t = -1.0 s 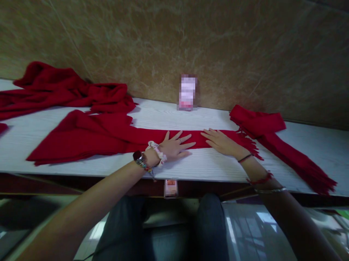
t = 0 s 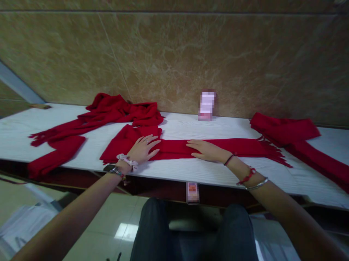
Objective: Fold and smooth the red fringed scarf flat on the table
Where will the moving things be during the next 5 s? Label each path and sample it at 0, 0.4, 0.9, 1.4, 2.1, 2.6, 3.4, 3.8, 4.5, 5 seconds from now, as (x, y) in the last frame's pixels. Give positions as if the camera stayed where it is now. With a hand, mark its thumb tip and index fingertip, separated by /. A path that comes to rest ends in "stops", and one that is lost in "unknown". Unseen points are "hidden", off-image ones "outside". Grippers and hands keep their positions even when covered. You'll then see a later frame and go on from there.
left hand: (158, 149)/(161, 139) (158, 150)/(161, 139) (156, 147)/(160, 142) (153, 149)/(160, 147) (153, 159)/(162, 157) (162, 157)/(166, 149) (171, 162)/(178, 154) (174, 152)/(179, 147) (177, 151)/(176, 144) (178, 152)/(178, 144)
right hand: (193, 153)/(187, 145) (196, 151)/(184, 147) (193, 151)/(184, 149) (194, 155)/(184, 154) (196, 159)/(185, 160) (196, 158)/(185, 157) (195, 159)/(185, 156) (195, 160)/(185, 154) (194, 157)/(187, 147) (194, 157)/(186, 148)

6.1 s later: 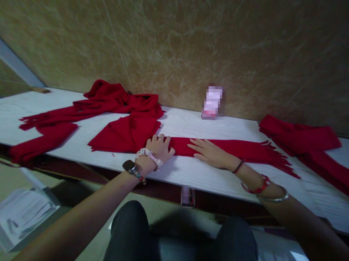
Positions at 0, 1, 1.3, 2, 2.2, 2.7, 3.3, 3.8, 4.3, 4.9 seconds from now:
right hand: (194, 156)/(187, 146) (190, 153)/(185, 142) (197, 151)/(194, 140) (192, 146)/(192, 135) (180, 147)/(180, 137) (213, 147)/(213, 137) (203, 148)/(203, 138) (194, 149)/(193, 139) (190, 146)/(191, 135) (213, 147)/(213, 138)

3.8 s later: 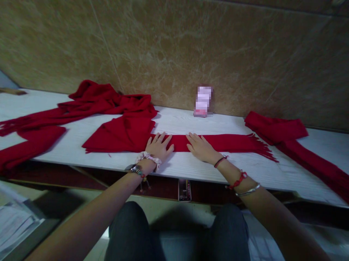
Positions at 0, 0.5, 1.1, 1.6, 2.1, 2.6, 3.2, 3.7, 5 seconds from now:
left hand: (172, 145)/(170, 136) (167, 145)/(170, 136) (167, 145)/(170, 136) (168, 145)/(170, 136) (180, 151)/(184, 143) (177, 150)/(184, 144) (177, 155)/(187, 152) (184, 155)/(190, 149) (188, 153)/(195, 148)
right hand: (188, 145)/(186, 136) (184, 142)/(184, 133) (205, 143)/(205, 135) (196, 147)/(194, 139) (219, 148)/(209, 144) (222, 153)/(212, 148) (223, 153)/(212, 149) (214, 152)/(205, 147) (205, 145)/(200, 140)

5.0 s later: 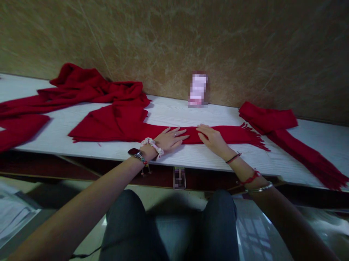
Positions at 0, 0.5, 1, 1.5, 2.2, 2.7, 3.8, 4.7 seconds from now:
left hand: (181, 142)/(188, 137) (177, 139)/(181, 130) (177, 139)/(177, 128) (177, 139)/(177, 128) (177, 139)/(178, 128) (177, 138)/(178, 128) (152, 138)/(154, 128) (156, 139)/(159, 129)
right hand: (198, 134)/(193, 129) (190, 138)/(188, 128) (199, 136)/(197, 127) (185, 138)/(183, 128) (201, 132)/(200, 122) (223, 132)/(220, 125) (190, 138)/(187, 129) (166, 136)/(165, 126)

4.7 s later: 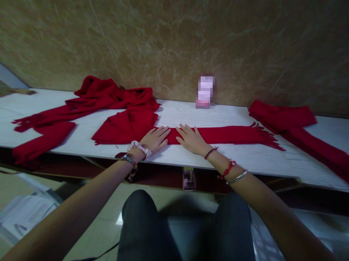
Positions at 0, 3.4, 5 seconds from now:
red fringed scarf: (166, 136) (146, 136) (148, 136)
left hand: (167, 140)/(169, 131) (85, 122)/(81, 117) (86, 112)/(83, 103)
right hand: (177, 138)/(175, 128) (177, 142)/(173, 134) (152, 142)/(149, 135)

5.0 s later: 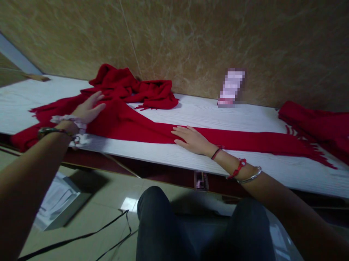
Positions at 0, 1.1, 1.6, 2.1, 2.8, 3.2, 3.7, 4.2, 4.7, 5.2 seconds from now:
left hand: (104, 103)/(100, 93) (134, 125)/(141, 121) (125, 135)/(144, 132) (159, 139)/(165, 129) (163, 136)/(166, 131) (162, 135)/(164, 126) (162, 133)/(164, 125) (163, 136)/(166, 128) (166, 136)/(170, 130) (165, 138)/(171, 130)
right hand: (175, 142)/(170, 133) (183, 139)/(173, 133) (184, 145)/(173, 139) (180, 146)/(172, 140) (179, 145)/(177, 133) (178, 144)/(176, 132) (177, 143)/(176, 131) (187, 136)/(186, 127) (191, 143)/(187, 133) (204, 138)/(196, 131)

